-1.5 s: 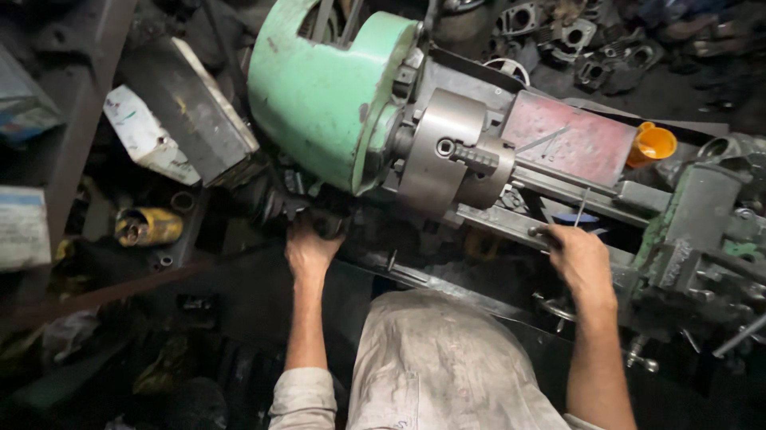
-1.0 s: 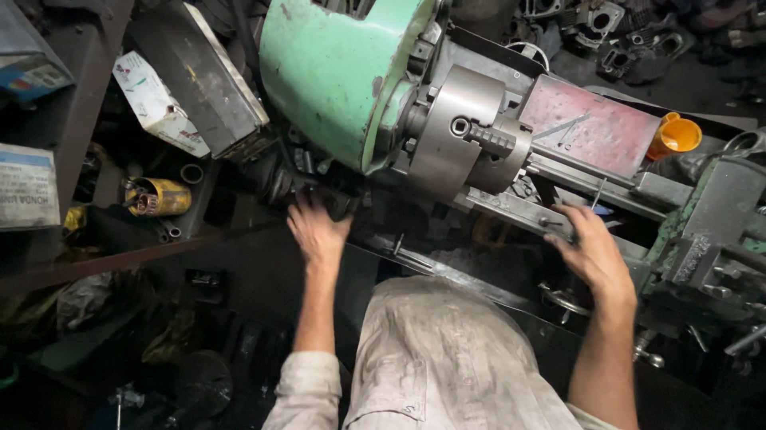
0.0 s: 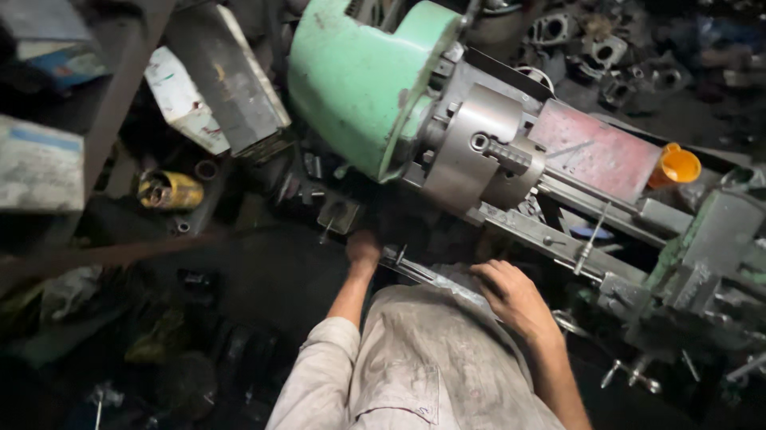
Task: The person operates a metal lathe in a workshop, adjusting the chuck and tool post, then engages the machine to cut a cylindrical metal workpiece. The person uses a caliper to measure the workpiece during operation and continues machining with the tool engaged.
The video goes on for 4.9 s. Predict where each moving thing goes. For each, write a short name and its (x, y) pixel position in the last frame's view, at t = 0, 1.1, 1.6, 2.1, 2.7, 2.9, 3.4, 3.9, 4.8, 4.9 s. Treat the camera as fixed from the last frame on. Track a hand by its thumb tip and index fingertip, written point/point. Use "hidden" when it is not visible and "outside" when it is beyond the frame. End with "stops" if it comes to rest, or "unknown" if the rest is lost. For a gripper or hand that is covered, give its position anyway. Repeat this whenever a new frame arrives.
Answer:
small pink-backed sandpaper piece: hidden (397, 252) (449, 268) hidden hidden hidden (398, 233) (470, 266) (548, 240) (560, 227)
left hand: (383, 237)/(374, 237) (405, 251)/(396, 242) (441, 277)/(446, 263) (284, 214)/(280, 208) (270, 199)/(264, 197) (272, 200)/(268, 198) (389, 243)/(386, 230) (452, 272)/(458, 259) (365, 234)/(345, 203) (358, 228)/(338, 199)
right hand: (481, 286)/(476, 271) (445, 285)/(446, 271) (465, 271)/(468, 262) (446, 248)/(449, 247) (391, 225)/(396, 218) (402, 237)/(403, 229) (443, 267)/(441, 250) (477, 278)/(483, 252) (564, 244)/(557, 232) (573, 233)/(566, 219)

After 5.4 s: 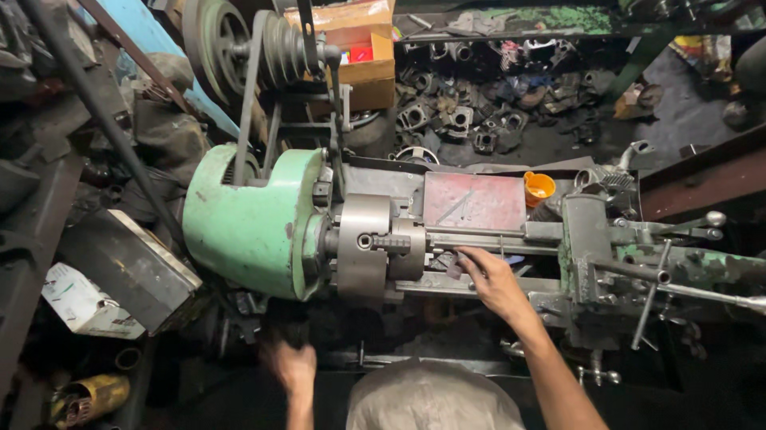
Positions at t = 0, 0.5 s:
small pink-backed sandpaper piece: (457, 265) (439, 261)
right hand: (462, 263)/(458, 249) (443, 261)/(441, 248)

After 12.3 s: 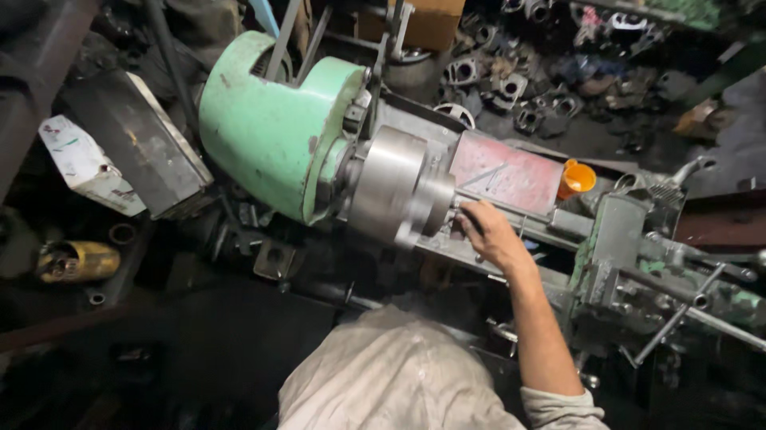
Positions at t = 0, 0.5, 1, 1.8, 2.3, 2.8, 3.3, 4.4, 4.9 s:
small pink-backed sandpaper piece: (461, 219) (459, 212) (491, 242) (455, 214) (453, 217) (454, 214) (453, 220) (458, 214) (454, 212)
right hand: (460, 221)/(459, 207) (466, 215)/(463, 204) (517, 231)/(486, 229) (453, 215)/(455, 205) stops

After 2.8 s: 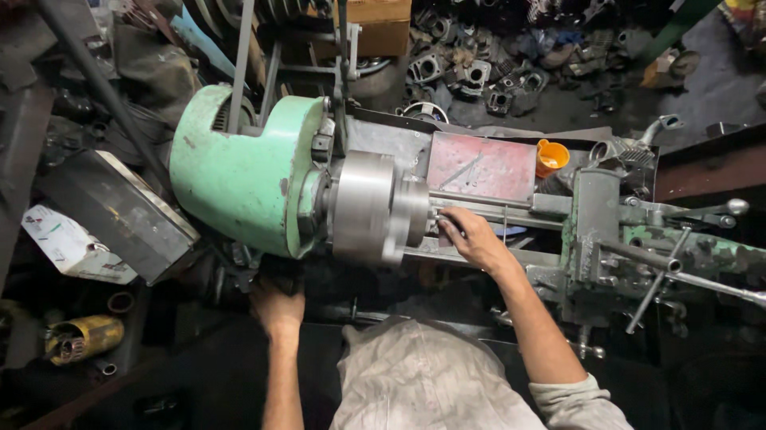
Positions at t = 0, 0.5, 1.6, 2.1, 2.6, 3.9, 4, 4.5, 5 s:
small pink-backed sandpaper piece: (442, 222) (442, 228) (446, 222) (441, 220) (458, 223) hidden hidden hidden hidden
left hand: (303, 279)/(261, 274) (303, 283)/(261, 277) (308, 279)/(266, 275) (307, 279)/(266, 273) (307, 279)/(264, 275) (301, 293)/(269, 274) (299, 295)/(267, 273) (296, 289)/(261, 277) (298, 287)/(262, 278)
right hand: (445, 226)/(445, 213) (444, 227)/(444, 215) (443, 222)/(441, 211) (445, 225)/(443, 214) (459, 228)/(458, 218) (421, 308)/(427, 292) (407, 311)/(410, 289) (326, 300)/(321, 288) (346, 295)/(345, 290)

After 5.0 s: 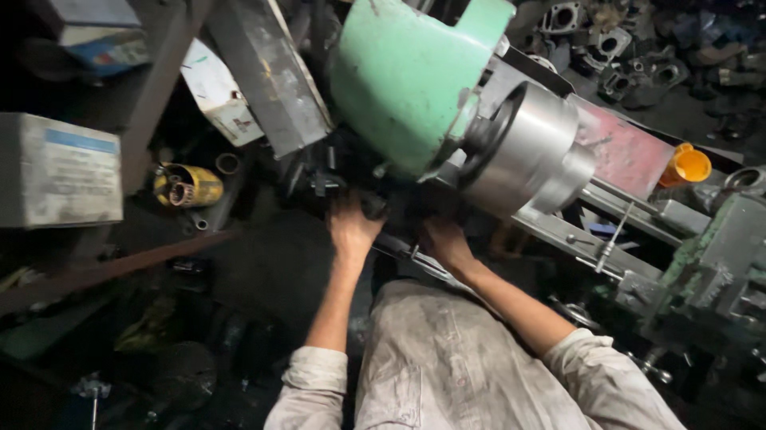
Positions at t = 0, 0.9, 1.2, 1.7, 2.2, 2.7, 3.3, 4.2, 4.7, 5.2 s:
folded grey emery cloth: hidden hidden (418, 246) (438, 250) (476, 268) (530, 295) (594, 277) (611, 196) (595, 195) (590, 194)
right hand: (423, 234)/(423, 229) (410, 237)/(407, 228) (429, 248)/(427, 243) (436, 242)/(447, 232) (455, 241)/(455, 229) (519, 291)/(539, 286) (582, 284)/(595, 257) (613, 202)/(615, 193) (594, 199)/(600, 189) (589, 202)/(592, 192)

